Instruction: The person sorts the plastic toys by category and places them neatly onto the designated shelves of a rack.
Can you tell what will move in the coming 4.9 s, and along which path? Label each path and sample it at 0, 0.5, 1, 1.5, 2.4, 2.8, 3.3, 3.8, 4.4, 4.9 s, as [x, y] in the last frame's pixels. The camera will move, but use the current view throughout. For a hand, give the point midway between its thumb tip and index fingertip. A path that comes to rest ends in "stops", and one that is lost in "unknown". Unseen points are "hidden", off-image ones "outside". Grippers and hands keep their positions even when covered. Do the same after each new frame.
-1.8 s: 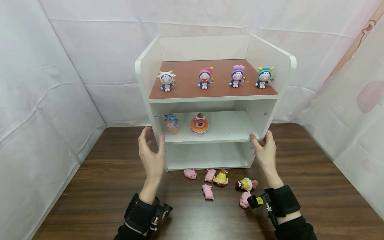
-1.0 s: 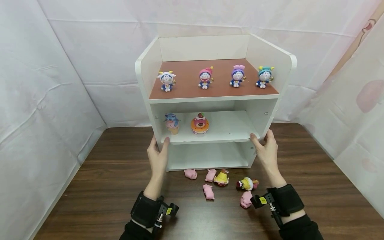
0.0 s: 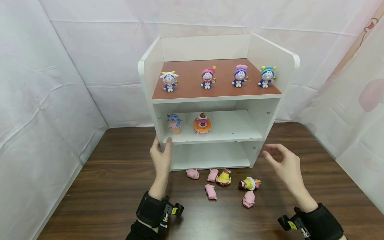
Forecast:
pink bear ice-cream figurine: [250, 184] [250, 184] [246, 184] [246, 182] [247, 179] [249, 178] [252, 176] [253, 176] [256, 175] [253, 173]
right hand: [266, 151] [248, 177] [246, 187] [247, 184] [246, 182] [249, 180] [255, 181] [257, 184] [261, 178] [252, 173]

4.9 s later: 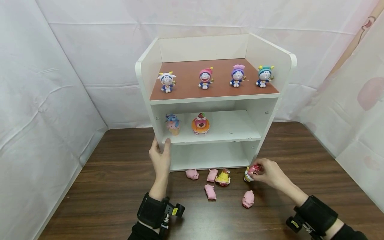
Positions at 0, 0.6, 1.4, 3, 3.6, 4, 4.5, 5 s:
pink bear ice-cream figurine: [252, 173] [251, 172] [247, 165] [227, 121] stops
right hand: [252, 173] [250, 173] [247, 164] [226, 116] [232, 114] [240, 128] [227, 162] [221, 181]

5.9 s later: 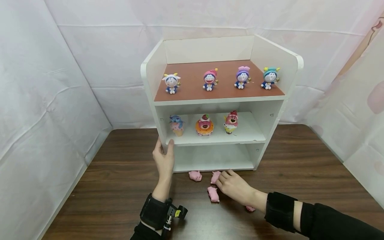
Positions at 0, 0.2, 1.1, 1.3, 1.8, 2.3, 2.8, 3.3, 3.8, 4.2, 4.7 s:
right hand: [220, 185] [220, 185] [227, 182] [229, 180] [232, 178] [233, 178] [230, 176] [231, 181] stops

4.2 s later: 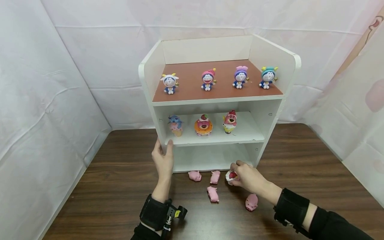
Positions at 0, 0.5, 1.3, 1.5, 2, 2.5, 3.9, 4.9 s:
yellow strawberry cupcake figurine: [231, 177] [230, 179] [235, 174] [239, 168] [250, 144] [250, 128] [251, 125] [255, 123]
right hand: [231, 179] [229, 181] [236, 174] [241, 168] [252, 147] [252, 129] [250, 128] [250, 195]

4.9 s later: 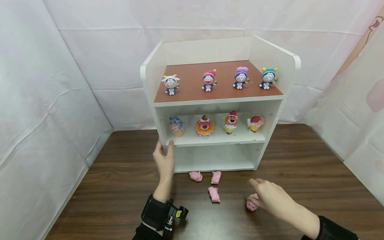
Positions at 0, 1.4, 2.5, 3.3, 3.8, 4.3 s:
small pink pig toy: [253, 203] [250, 198] [241, 158] hidden hidden [243, 156]
right hand: [251, 195] [251, 198] [245, 163] [243, 159] [234, 159] [216, 169]

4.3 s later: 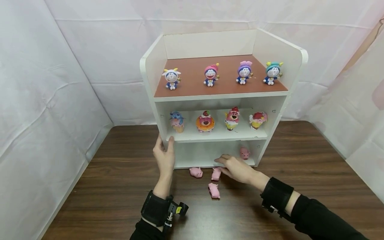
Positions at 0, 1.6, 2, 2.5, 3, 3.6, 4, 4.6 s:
small pink pig toy: [216, 174] [223, 178] [224, 178] [229, 179] [230, 182] [230, 184] [229, 178] [226, 160]
right hand: [216, 166] [223, 180] [224, 181] [228, 183] [229, 185] [229, 186] [228, 181] [225, 164]

